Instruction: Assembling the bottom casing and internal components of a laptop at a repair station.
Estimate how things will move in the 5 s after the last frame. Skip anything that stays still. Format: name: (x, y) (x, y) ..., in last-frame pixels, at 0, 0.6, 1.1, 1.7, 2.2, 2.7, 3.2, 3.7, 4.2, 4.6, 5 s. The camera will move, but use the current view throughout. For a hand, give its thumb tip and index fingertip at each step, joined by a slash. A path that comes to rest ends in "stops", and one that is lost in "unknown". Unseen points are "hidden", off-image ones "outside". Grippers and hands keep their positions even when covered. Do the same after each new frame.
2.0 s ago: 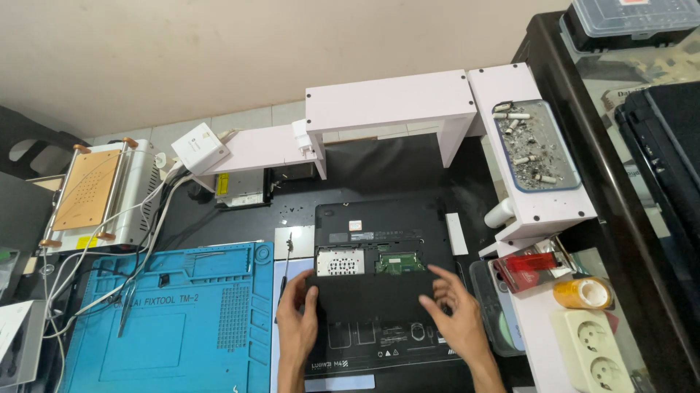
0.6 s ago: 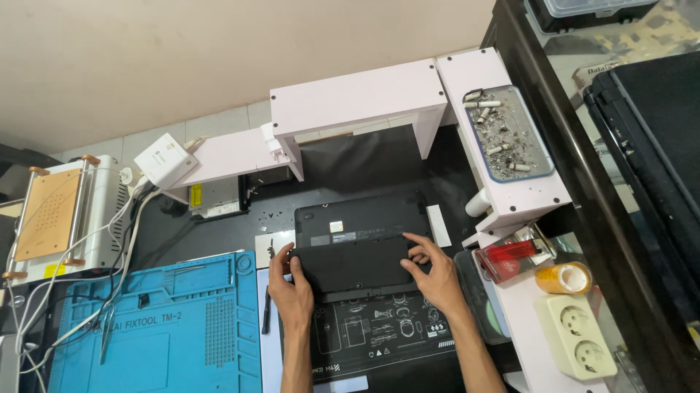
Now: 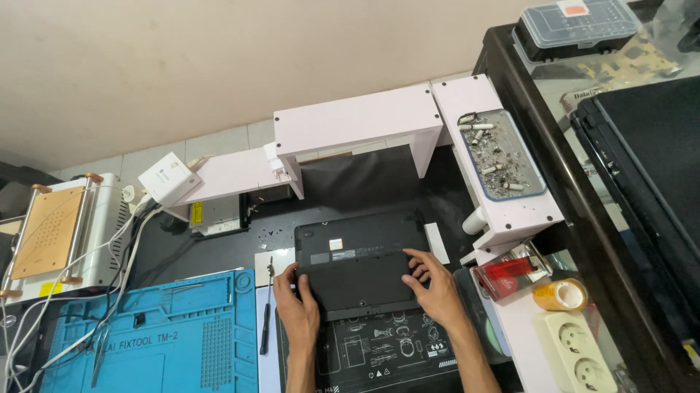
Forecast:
black laptop access panel: (355, 282) (356, 281) (357, 281) (356, 282) (357, 281) (354, 283) (315, 288) (367, 332) (363, 291) (359, 285) (357, 279)
left hand: (304, 276)/(297, 265) (329, 286)/(297, 262) (329, 287)/(299, 262) (327, 289)/(298, 264) (327, 288)/(299, 264) (303, 282)/(294, 263) (308, 290)/(310, 286) (354, 334)/(347, 308) (343, 328)/(334, 292) (306, 313)/(326, 279) (304, 310)/(322, 277)
right hand: (404, 277)/(406, 248) (400, 287)/(405, 250) (400, 288)/(405, 249) (400, 288)/(408, 251) (401, 287)/(407, 250) (405, 277)/(410, 257) (368, 316)/(370, 308) (401, 290)/(398, 277) (411, 275)/(417, 255) (404, 281)/(410, 260) (399, 289)/(406, 263)

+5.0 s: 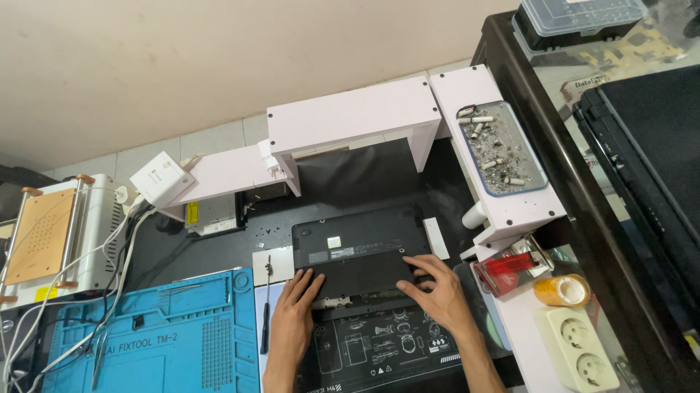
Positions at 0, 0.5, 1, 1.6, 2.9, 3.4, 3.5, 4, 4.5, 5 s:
left hand: (302, 307)/(319, 273) (325, 301)/(323, 275) (328, 303)/(326, 278) (328, 301)/(326, 276) (319, 296)/(313, 269) (294, 293)/(295, 272) (294, 291)/(290, 274) (296, 281)/(293, 280) (307, 297)/(293, 274) (304, 303)/(292, 276)
right hand: (398, 284)/(405, 257) (397, 291)/(402, 258) (395, 296)/(400, 259) (396, 297)/(400, 258) (398, 296)/(393, 254) stops

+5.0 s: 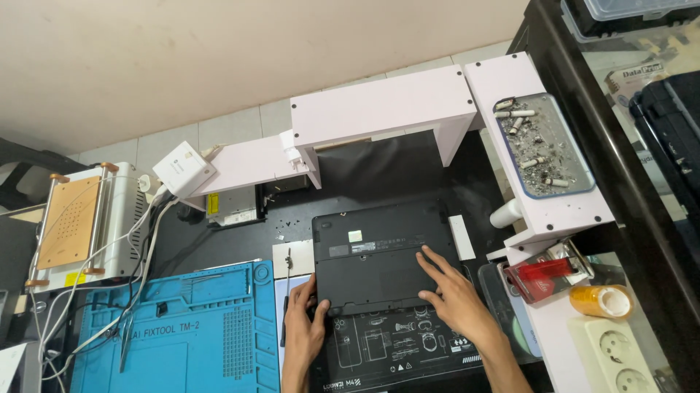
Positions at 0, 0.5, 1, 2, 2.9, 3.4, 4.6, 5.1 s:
left hand: (324, 302)/(313, 274) (320, 302)/(313, 274) (354, 293)/(310, 269) (391, 286)/(386, 256) (413, 289)/(385, 253) (432, 285)/(388, 245) (430, 258)/(407, 229) (403, 278)/(392, 246)
right hand: (421, 298)/(416, 252) (421, 296)/(416, 252) (427, 293)/(420, 251) (429, 290)/(422, 250) (439, 291)/(425, 252) (443, 285)/(429, 251) (439, 284)/(434, 239) (430, 282)/(426, 255)

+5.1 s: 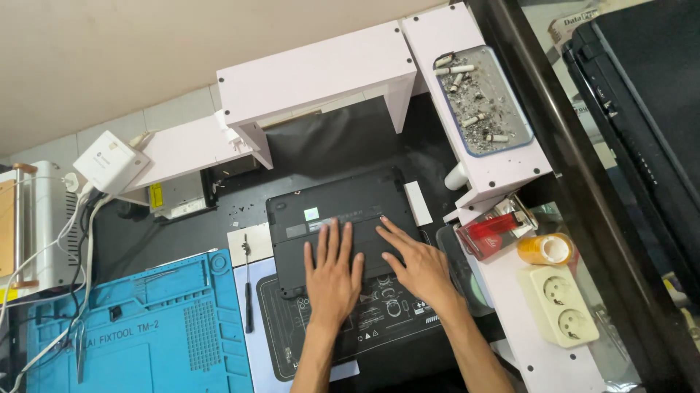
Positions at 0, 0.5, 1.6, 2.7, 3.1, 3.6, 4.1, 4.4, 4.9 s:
black laptop access panel: (336, 253) (336, 260) (328, 279) (330, 301) (339, 300) (353, 292) (348, 276) (346, 265) (347, 261)
red Acer laptop with black underside: (342, 233) (342, 233) (330, 253) (335, 285) (332, 286) (345, 273) (350, 258) (352, 245) (353, 241)
left hand: (360, 255)/(346, 224) (320, 259)/(290, 239) (252, 264)/(252, 261) (262, 304)/(241, 276) (270, 324)/(252, 298) (290, 314)/(273, 298) (278, 263)/(271, 248) (285, 247)/(271, 230) (298, 235)/(271, 232)
right hand: (386, 256)/(381, 228) (393, 253)/(406, 227) (405, 251)/(406, 213) (427, 308)/(423, 235) (431, 265)/(413, 253) (434, 259)/(417, 245) (419, 277)/(414, 261) (414, 279)/(409, 278) (417, 285)/(410, 282)

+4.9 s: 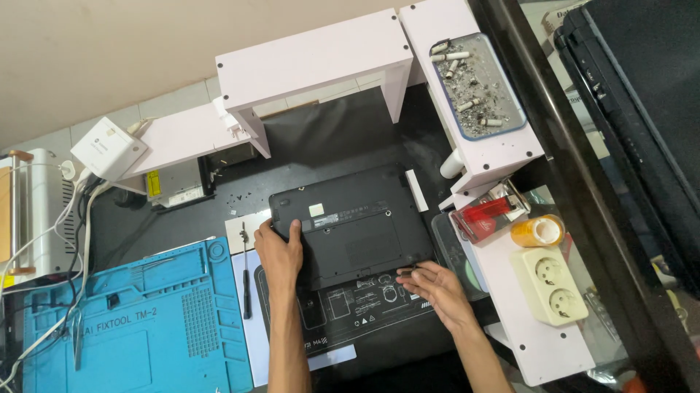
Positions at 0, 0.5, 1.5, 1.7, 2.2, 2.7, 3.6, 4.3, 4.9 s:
red Acer laptop with black underside: (351, 229) (351, 228) (347, 230) (349, 230) (348, 232) (347, 236) (333, 306) (338, 305) (339, 313)
left hand: (297, 223)/(269, 220) (297, 223)/(269, 220) (292, 224)/(268, 222) (290, 225)/(268, 221) (289, 230)/(267, 222) (280, 237)/(264, 223) (219, 369)/(233, 352) (250, 335)/(250, 309) (253, 336)/(253, 312)
right hand: (414, 272)/(407, 269) (410, 275)/(408, 270) (408, 277)/(410, 279) (414, 268)/(428, 252) (409, 256)/(430, 224) (409, 259)/(428, 229) (451, 281)/(433, 242) (411, 289)/(397, 266) (404, 293)/(393, 269)

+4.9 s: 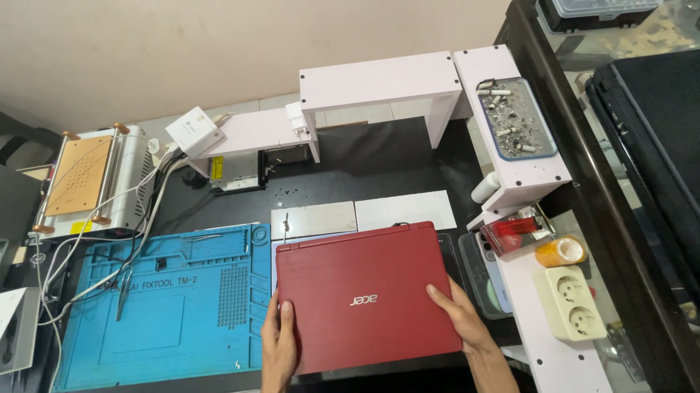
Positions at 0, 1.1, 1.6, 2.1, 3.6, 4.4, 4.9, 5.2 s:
red Acer laptop with black underside: (366, 297) (470, 276) outside outside outside outside stops
left hand: (288, 303)/(287, 285) (358, 250)/(355, 230) outside outside outside outside outside outside/(699, 37)
right hand: (430, 286)/(420, 267) (622, 315)/(619, 275) outside unknown

